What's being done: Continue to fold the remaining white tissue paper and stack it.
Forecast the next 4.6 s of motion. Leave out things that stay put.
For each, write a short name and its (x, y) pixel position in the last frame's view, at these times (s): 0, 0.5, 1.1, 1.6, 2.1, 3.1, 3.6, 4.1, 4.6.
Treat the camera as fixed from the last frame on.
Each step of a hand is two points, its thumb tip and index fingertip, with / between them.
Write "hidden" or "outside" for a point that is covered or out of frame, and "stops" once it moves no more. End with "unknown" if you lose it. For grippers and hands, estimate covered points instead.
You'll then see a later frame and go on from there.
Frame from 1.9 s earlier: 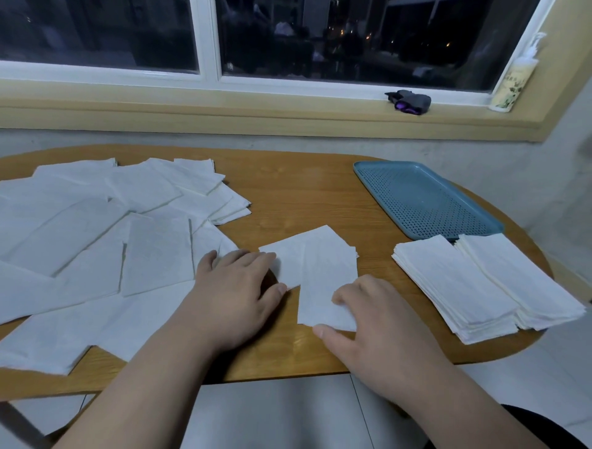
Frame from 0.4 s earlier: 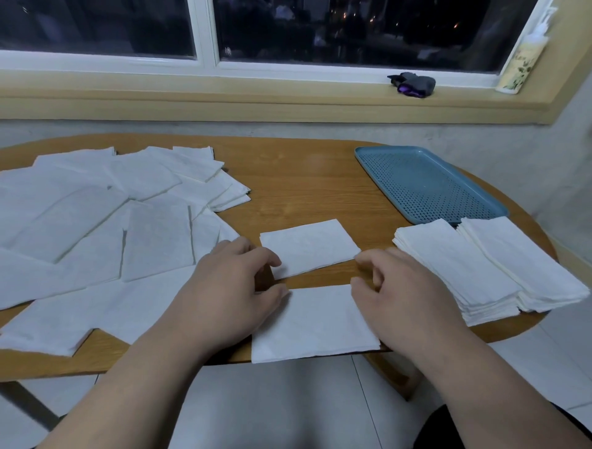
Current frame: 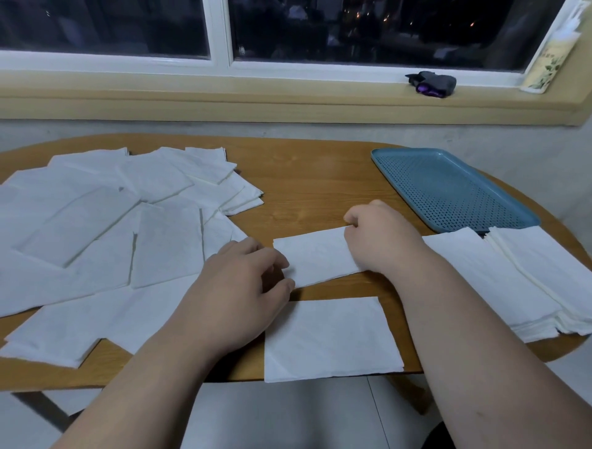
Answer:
white folded tissue: (319, 256) (321, 256) (317, 245) (332, 299) (332, 334) stops
white folded tissue: hidden hidden hidden (329, 264) (329, 264) (307, 253) (298, 241) (298, 277) (333, 332)
left hand: (294, 275)/(293, 264) (289, 263)/(290, 252) (281, 254)/(276, 211) (286, 269)/(289, 219) (284, 319)/(300, 313) (276, 283)/(284, 284) (274, 247)/(260, 203) (295, 275)/(304, 269) (287, 309)/(294, 295)
right hand: (357, 222)/(346, 220) (356, 230)/(347, 229) (349, 214)/(351, 215) (383, 261)/(386, 258) (372, 290)/(359, 275) (348, 239)/(347, 248) (349, 239)/(347, 250) (340, 270)/(360, 268) (347, 285)/(355, 281)

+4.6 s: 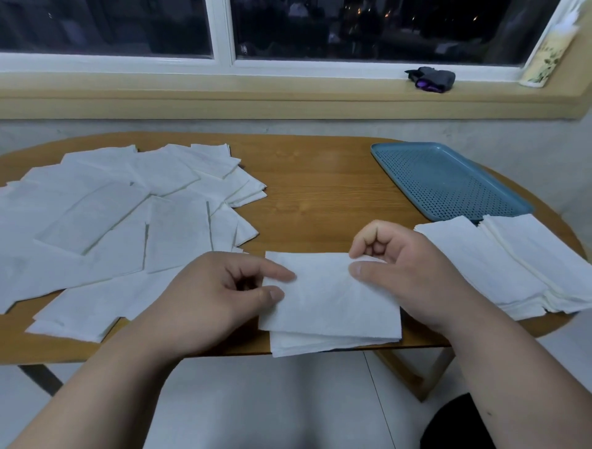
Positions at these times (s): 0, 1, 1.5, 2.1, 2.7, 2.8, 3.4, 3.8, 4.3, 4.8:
white folded tissue: (331, 295) (318, 299) (295, 272) (317, 272) (317, 272) (317, 272) (317, 272) hidden hidden hidden
white folded tissue: (179, 232) (179, 232) (179, 232) (179, 232) (170, 228) (167, 227) (261, 254) (323, 274) (325, 258) (324, 264)
left hand: (290, 287)/(297, 274) (295, 307)/(305, 292) (205, 258)/(228, 250) (124, 249)/(151, 233) (138, 238)/(158, 232) (137, 238)/(158, 231) (215, 241)/(225, 208) (288, 258)/(296, 214) (285, 249)/(309, 242) (293, 262)/(304, 255)
right hand: (346, 267)/(353, 262) (334, 284)/(331, 281) (315, 244)/(306, 249) (209, 244)/(218, 252) (210, 244)/(213, 249) (207, 240)/(216, 250) (303, 243)/(292, 244) (371, 255)/(366, 250) (344, 227)/(351, 213) (346, 239)/(348, 226)

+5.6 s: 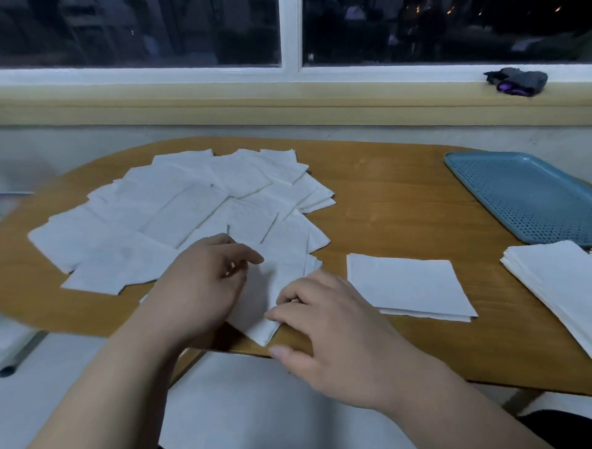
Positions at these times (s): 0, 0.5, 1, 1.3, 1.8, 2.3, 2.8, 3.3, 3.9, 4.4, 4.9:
white folded tissue: (264, 296) (254, 302) (268, 271) (284, 317) (284, 319) (349, 314) (412, 283) (400, 289) (404, 300) (511, 283) (561, 285)
left hand: (241, 260)/(267, 260) (216, 269)/(242, 265) (261, 307)/(265, 273) (256, 298)/(265, 304) (255, 301)/(272, 267) (320, 327)/(332, 273) (376, 276)/(402, 242) (368, 283)/(385, 277) (378, 287)/(389, 269) (481, 260)/(529, 217) (545, 245)/(582, 254)
right hand: (271, 348)/(268, 323) (283, 314)/(279, 305) (324, 282)/(324, 292) (344, 296)/(345, 297) (306, 378)/(310, 345) (383, 292)/(375, 310) (448, 252)/(435, 254) (428, 256)/(419, 249) (445, 286)/(444, 290) (587, 296)/outside outside

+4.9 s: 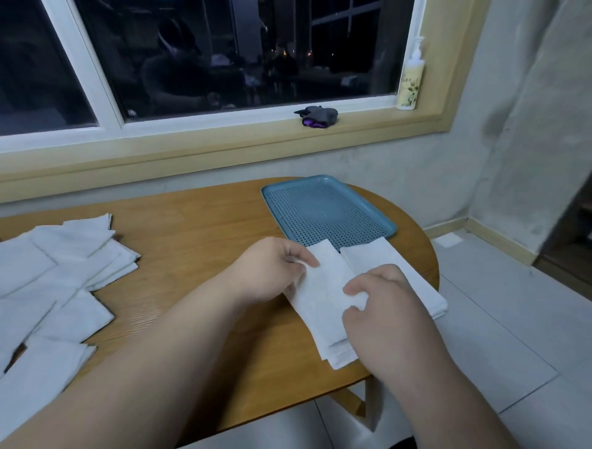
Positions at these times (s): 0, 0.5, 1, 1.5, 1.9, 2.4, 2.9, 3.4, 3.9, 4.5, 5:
white folded tissue: (326, 292) (313, 282) (290, 299) stops
white folded tissue: (37, 381) (37, 381) (37, 381) (39, 398) (93, 377) (129, 377) (138, 384) (127, 398) stops
white folded tissue: (76, 318) (76, 318) (76, 318) (76, 318) (76, 318) (76, 318) (76, 318) (76, 318) (58, 324) (119, 306) (95, 350)
left hand: (295, 265)/(317, 266) (282, 273)/(295, 269) (78, 378)/(89, 376) outside (1, 438)/(27, 406) (59, 423)/(73, 389) (48, 414)/(69, 391) (7, 380)/(27, 367) (5, 373)/(22, 361) (54, 360)/(75, 346) (93, 354)/(94, 311)
right hand: (354, 300)/(340, 285) (310, 293)/(304, 282) (96, 380)/(104, 367) outside/(20, 416) (79, 403)/(88, 389) (129, 376)/(135, 358) (161, 360)/(160, 338) (86, 319)/(105, 318) (100, 300)/(103, 306) (189, 278)/(169, 277) (194, 310)/(174, 306)

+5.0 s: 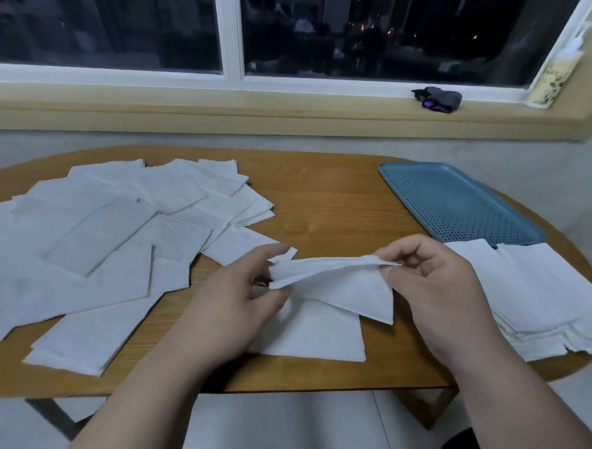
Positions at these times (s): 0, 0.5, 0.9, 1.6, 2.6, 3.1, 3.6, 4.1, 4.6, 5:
white folded tissue: (340, 282) (304, 314) (301, 322) (285, 346) (285, 346) (285, 346) hidden hidden hidden hidden
white folded tissue: (242, 244) (242, 244) (242, 244) (242, 244) (323, 294) (354, 307) (309, 317) (303, 321) (310, 323) (310, 323)
left hand: (290, 285)/(295, 246) (258, 300)/(267, 258) (261, 309)/(271, 260) (259, 303)/(264, 290) (272, 292)/(265, 223) (309, 322)/(324, 269) (266, 295)/(280, 289) (270, 312)/(278, 300) (232, 277)/(234, 265) (193, 250)/(195, 234)
right hand: (380, 269)/(377, 261) (353, 296)/(336, 269) (349, 299)/(325, 277) (295, 262)/(298, 259) (346, 276)/(349, 272) (380, 282)/(396, 268) (344, 290)/(335, 288) (338, 310)/(325, 297) (262, 236)/(262, 238) (224, 214)/(228, 216)

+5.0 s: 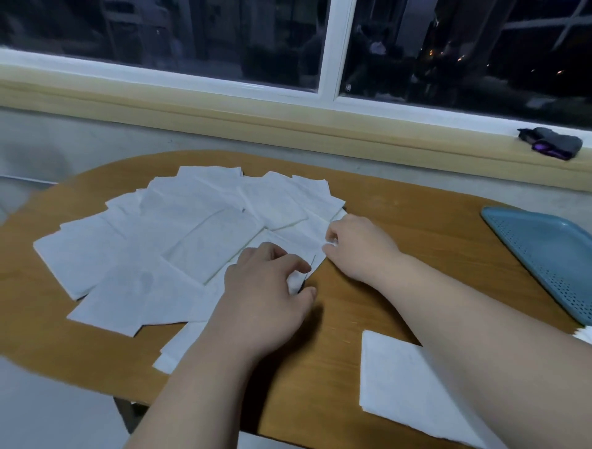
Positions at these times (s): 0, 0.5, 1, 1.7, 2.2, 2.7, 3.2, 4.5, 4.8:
white folded tissue: (310, 241) (309, 239) (326, 244) (459, 328) (469, 410) (489, 440) (450, 393) (413, 376) (413, 376)
left hand: (315, 281)/(315, 262) (314, 276)/(312, 261) (324, 280)/(311, 224) (428, 385)/(452, 279) (423, 410)/(442, 387) outside (451, 448)/(442, 380) (402, 356)/(400, 317) (395, 355)/(395, 340)
right hand: (327, 240)/(328, 241) (329, 236)/(332, 243) (357, 238)/(359, 250) (533, 298)/(539, 310) (559, 435)/(541, 405) outside (512, 415)/(518, 351) (476, 357)/(461, 351) (475, 368)/(464, 367)

